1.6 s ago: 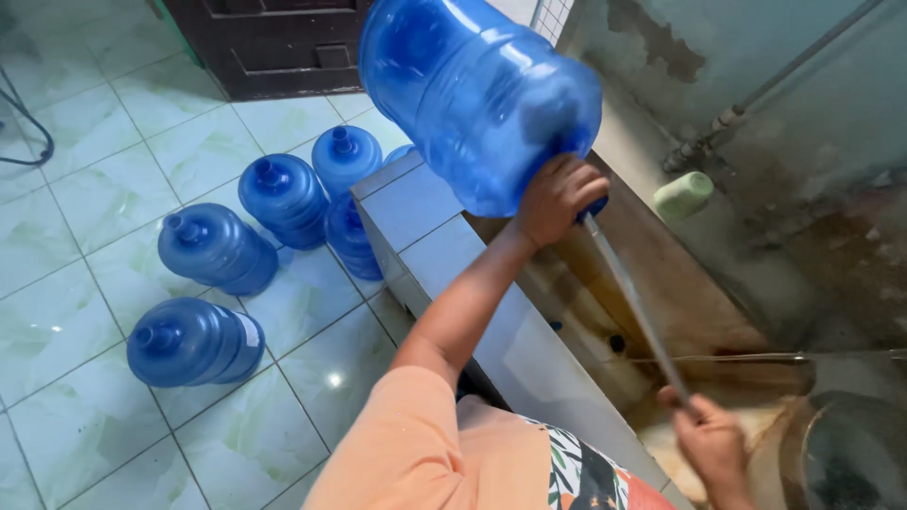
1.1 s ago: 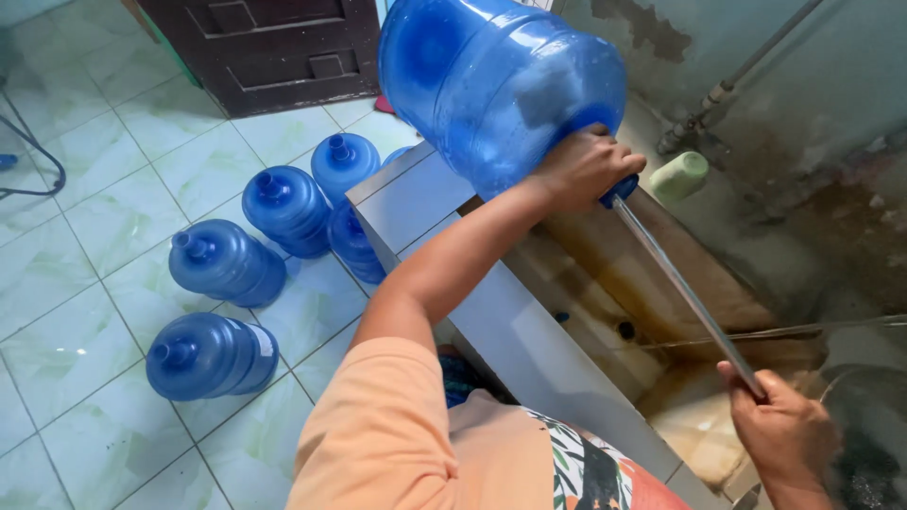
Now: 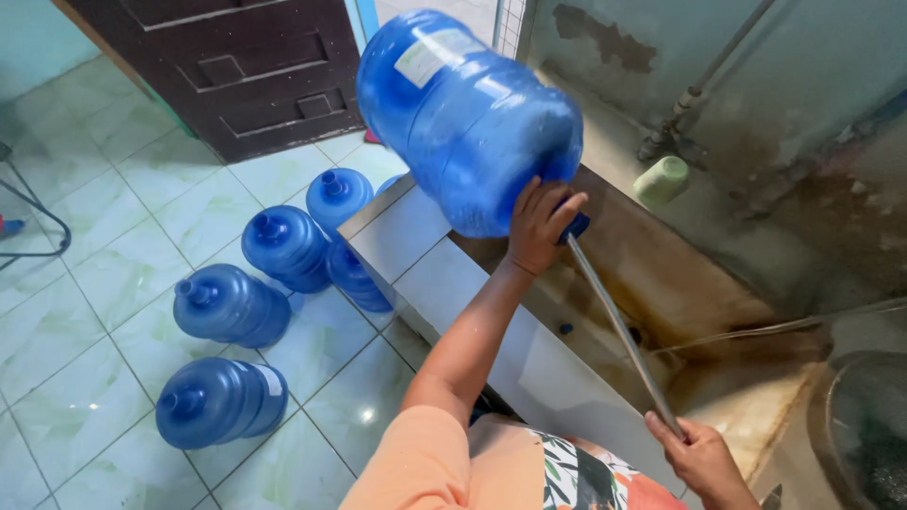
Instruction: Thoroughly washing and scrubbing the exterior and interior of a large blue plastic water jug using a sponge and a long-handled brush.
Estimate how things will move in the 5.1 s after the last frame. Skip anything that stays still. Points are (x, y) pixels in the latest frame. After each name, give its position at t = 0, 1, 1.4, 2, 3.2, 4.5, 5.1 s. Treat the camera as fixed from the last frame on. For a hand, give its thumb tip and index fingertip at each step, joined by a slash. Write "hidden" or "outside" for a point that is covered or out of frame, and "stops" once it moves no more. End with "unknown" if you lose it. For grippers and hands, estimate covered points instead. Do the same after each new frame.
large blue plastic water jug: (471, 125) (537, 117) (547, 104) (535, 120) (513, 124) (536, 111) (569, 115)
long metal-handled brush: (598, 289) (686, 285) (656, 280) (653, 302) (661, 287) (682, 280) (730, 291)
left hand: (578, 221)/(586, 194) (610, 235)/(636, 209) (630, 230)/(655, 194) (634, 228)/(650, 197) (616, 224)/(640, 189) (632, 218)/(656, 188) (624, 235)/(659, 208)
right hand: (650, 423)/(664, 449) (815, 402)/(833, 432) (705, 423)/(710, 431) (709, 457)/(718, 480) (758, 423)/(758, 417) (786, 419)/(786, 416) (709, 470)/(714, 497)

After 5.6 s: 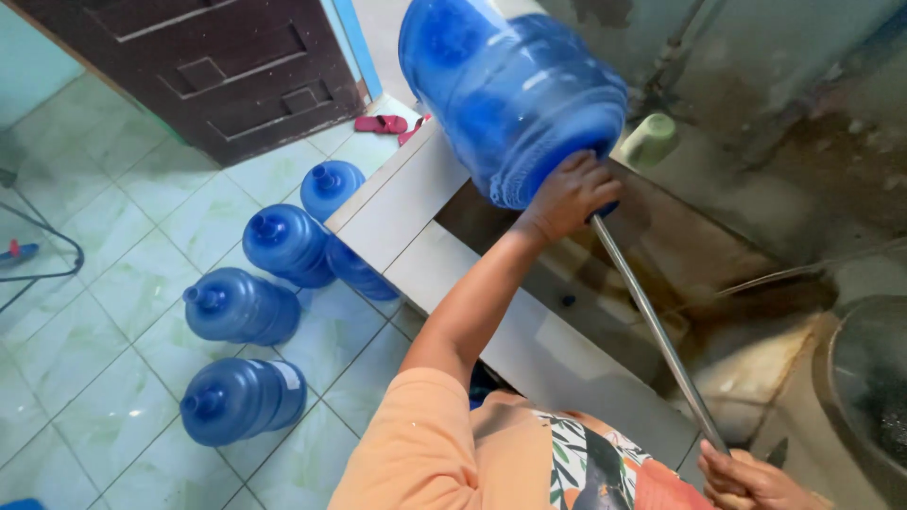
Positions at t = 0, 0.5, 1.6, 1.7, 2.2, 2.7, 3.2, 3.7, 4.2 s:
large blue plastic water jug: (513, 96) (484, 101) (499, 132) (501, 131) (491, 131) (510, 134) (498, 133) (490, 135) (500, 125)
long metal-handled brush: (638, 295) (673, 260) (618, 278) (616, 270) (612, 270) (606, 284) (603, 277) (594, 282) (605, 285)
left hand: (598, 208)/(615, 191) (585, 200)/(605, 175) (582, 264)/(604, 239) (585, 266)/(606, 246) (577, 269)/(601, 245) (585, 275)/(610, 262) (584, 263)/(608, 251) (582, 264)/(603, 248) (585, 260)/(603, 242)
right hand: (730, 430)/(736, 450) (787, 411)/(793, 423) (692, 390)/(706, 401) (717, 365)/(735, 387) (693, 372)/(714, 391) (631, 379)/(645, 403) (636, 386)/(647, 409) (625, 382)/(640, 407) (630, 377)/(648, 403)

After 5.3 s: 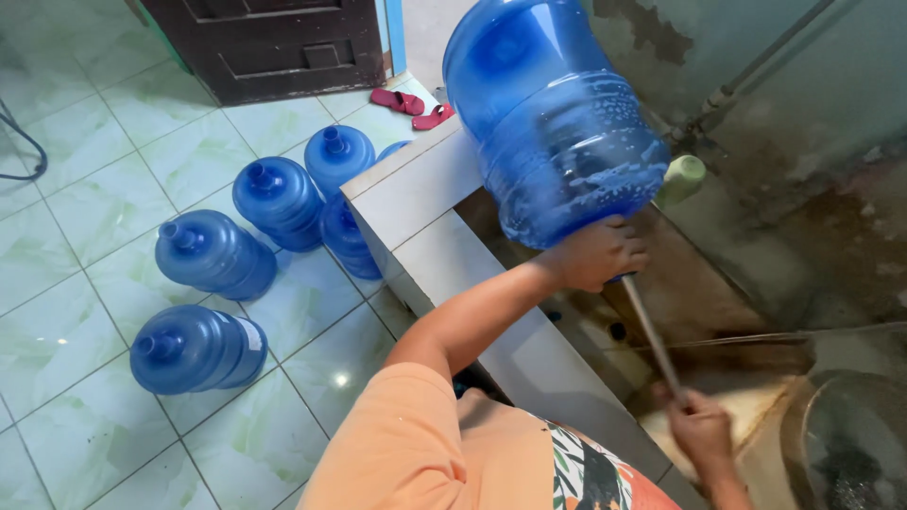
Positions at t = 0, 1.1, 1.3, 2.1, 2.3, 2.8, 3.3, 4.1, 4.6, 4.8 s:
large blue plastic water jug: (554, 120) (536, 115) (534, 122) (520, 125) (516, 132) (550, 119) (556, 113) (539, 118) (549, 123) (540, 125)
long metal-handled brush: (628, 283) (625, 287) (644, 279) (619, 291) (632, 290) (626, 286) (628, 290) (617, 293) (619, 276) (603, 286)
left hand: (604, 277)/(635, 261) (605, 261)/(639, 239) (609, 258)/(640, 239) (619, 261)/(639, 241) (611, 266)/(646, 233) (616, 249)/(651, 232) (607, 260)/(638, 237) (609, 266)/(639, 243) (602, 274)/(632, 259) (599, 275)/(626, 261)
right hand: (660, 391)/(667, 407) (652, 413)/(659, 439) (733, 403)/(750, 433) (665, 410)/(671, 429) (678, 408)/(685, 428) (655, 416)/(662, 431) (659, 413)/(669, 430) (626, 416)/(635, 445) (665, 386)/(675, 399) (629, 391)/(636, 410)

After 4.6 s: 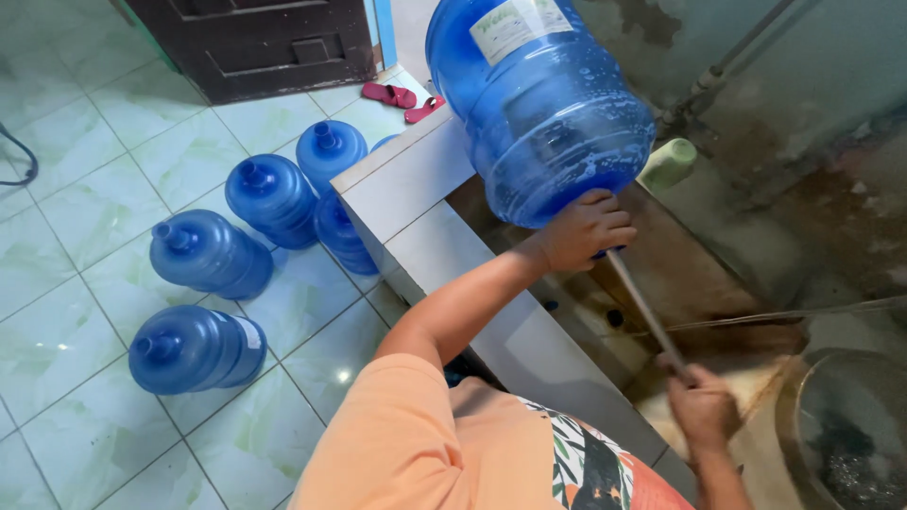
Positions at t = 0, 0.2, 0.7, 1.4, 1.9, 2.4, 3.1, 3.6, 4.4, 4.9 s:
large blue plastic water jug: (539, 103) (530, 105) (527, 111) (544, 108) (519, 112) (536, 112) (529, 107) (540, 108) (506, 91) (518, 90)
long metal-handled brush: (614, 258) (598, 268) (600, 264) (633, 256) (601, 267) (584, 275) (604, 277) (605, 274) (603, 272) (597, 274)
left hand: (597, 256)/(626, 239) (593, 257)/(620, 241) (589, 269)/(623, 249) (606, 260)/(649, 241) (596, 259)/(636, 240) (593, 266)/(611, 254) (602, 261)/(631, 241) (599, 270)/(631, 249) (601, 227)/(622, 203) (593, 228)/(617, 206)
right hand: (662, 365)/(672, 377) (626, 371)/(634, 389) (636, 350)/(645, 364) (700, 341)/(706, 362) (627, 357)/(640, 377) (594, 368)/(601, 396) (628, 384)/(634, 405) (632, 378)/(637, 390) (639, 387)/(650, 414) (615, 400)/(631, 425)

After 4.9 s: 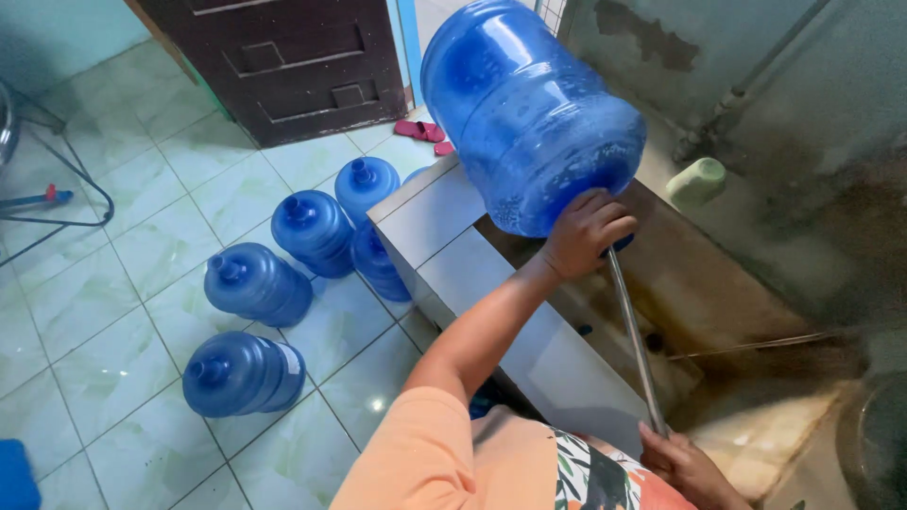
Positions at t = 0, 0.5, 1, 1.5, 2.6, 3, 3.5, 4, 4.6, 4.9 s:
large blue plastic water jug: (530, 119) (534, 125) (540, 132) (530, 130) (549, 149) (544, 149) (532, 147) (542, 157) (515, 150) (523, 154)
long metal-handled brush: (624, 293) (652, 293) (666, 298) (630, 299) (575, 225) (570, 223) (653, 348) (591, 281) (547, 224) (591, 279)
left hand: (612, 247)/(634, 224) (617, 259)/(636, 237) (615, 266)/(636, 244) (606, 271)/(628, 245) (612, 306)/(625, 291) (612, 304)/(630, 292) (604, 291)/(623, 276) (605, 315)/(623, 305) (602, 299)/(617, 279) (595, 306)/(620, 285)
right hand: (649, 424)/(668, 452) (738, 414)/(747, 436) (772, 395)/(790, 427) (668, 421)/(681, 446) (619, 357)/(627, 364) (607, 368)/(613, 375) (702, 472)/(704, 460) (638, 400)/(650, 403) (617, 346)/(625, 347) (636, 402)/(646, 401)

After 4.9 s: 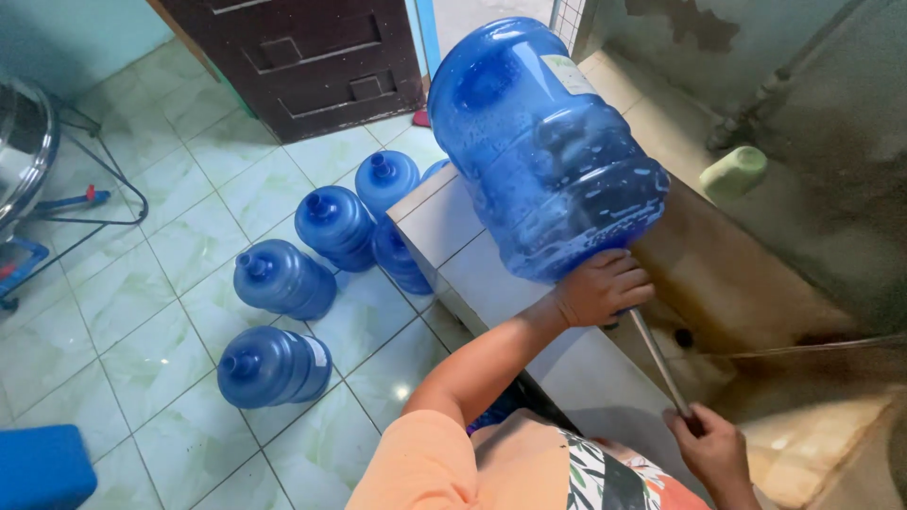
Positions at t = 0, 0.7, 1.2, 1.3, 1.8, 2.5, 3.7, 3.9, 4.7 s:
large blue plastic water jug: (547, 153) (570, 157) (579, 147) (573, 151) (576, 151) (575, 149) (617, 124) (628, 102) (609, 139)
long metal-handled brush: (618, 280) (639, 322) (624, 278) (639, 313) (641, 310) (634, 290) (659, 183) (689, 133) (635, 212)
left hand: (622, 311)/(650, 290) (623, 317)/(645, 302) (620, 321)/(654, 301) (621, 319)/(656, 298) (634, 315)/(662, 296) (645, 302)/(660, 294) (693, 271)/(738, 247) (732, 235)/(784, 189) (668, 305)/(708, 286)
right hand: (665, 410)/(676, 409) (672, 445)/(681, 441) (665, 411)/(675, 409) (674, 437)/(683, 431) (670, 419)/(672, 423) (675, 424)/(688, 419) (754, 330)/(755, 279) (812, 261)/(800, 225) (673, 335)/(678, 329)

